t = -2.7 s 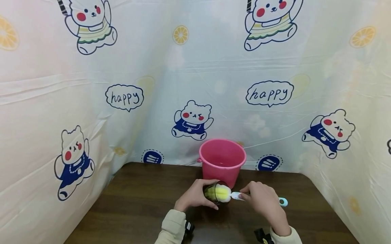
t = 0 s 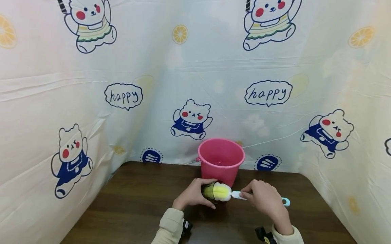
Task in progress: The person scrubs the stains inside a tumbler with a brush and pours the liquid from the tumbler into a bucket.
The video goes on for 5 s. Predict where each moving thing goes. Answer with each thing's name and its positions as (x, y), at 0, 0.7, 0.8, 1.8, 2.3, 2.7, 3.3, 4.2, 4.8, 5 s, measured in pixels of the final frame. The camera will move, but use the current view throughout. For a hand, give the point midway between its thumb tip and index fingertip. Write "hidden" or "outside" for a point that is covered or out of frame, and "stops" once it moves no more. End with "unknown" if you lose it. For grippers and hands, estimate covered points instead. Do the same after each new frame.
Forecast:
dark translucent tumbler: (211, 191) (211, 192) (212, 193) (209, 189) (209, 188) (210, 186) (215, 186) (216, 184) (210, 181) (208, 176)
yellow sponge brush with teal handle: (246, 196) (241, 198) (244, 198) (250, 196) (254, 195) (260, 192) (282, 193) (262, 199) stops
left hand: (212, 194) (210, 193) (211, 194) (208, 190) (208, 189) (210, 188) (212, 188) (213, 187) (208, 180) (205, 175)
right hand: (234, 198) (230, 202) (233, 200) (239, 197) (244, 197) (251, 196) (278, 197) (261, 207) (254, 179) (243, 165)

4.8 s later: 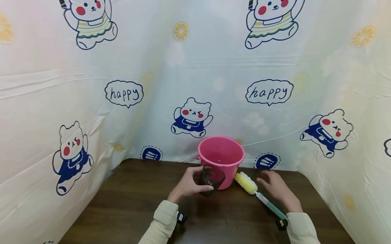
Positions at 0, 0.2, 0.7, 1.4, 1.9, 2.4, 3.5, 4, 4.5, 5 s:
dark translucent tumbler: (210, 180) (208, 174) (207, 157) (207, 148) (207, 144) (208, 140) (208, 141) (209, 141) stops
left hand: (208, 178) (206, 173) (204, 158) (204, 149) (204, 143) (204, 140) (206, 140) (207, 141) stops
right hand: (254, 177) (243, 164) (229, 164) (228, 167) stops

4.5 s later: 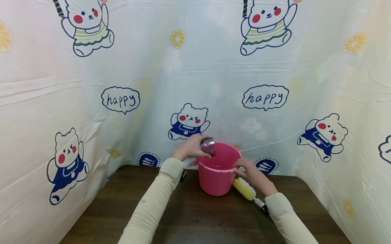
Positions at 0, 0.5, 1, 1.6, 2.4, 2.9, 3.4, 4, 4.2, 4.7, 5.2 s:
dark translucent tumbler: (207, 146) (208, 147) (209, 149) (210, 150) (211, 150) (211, 144) (192, 136) (177, 158) (179, 167) (181, 181) (184, 185)
left hand: (205, 147) (205, 148) (206, 149) (206, 150) (207, 151) (209, 144) (187, 135) (172, 154) (174, 163) (178, 178) (180, 184)

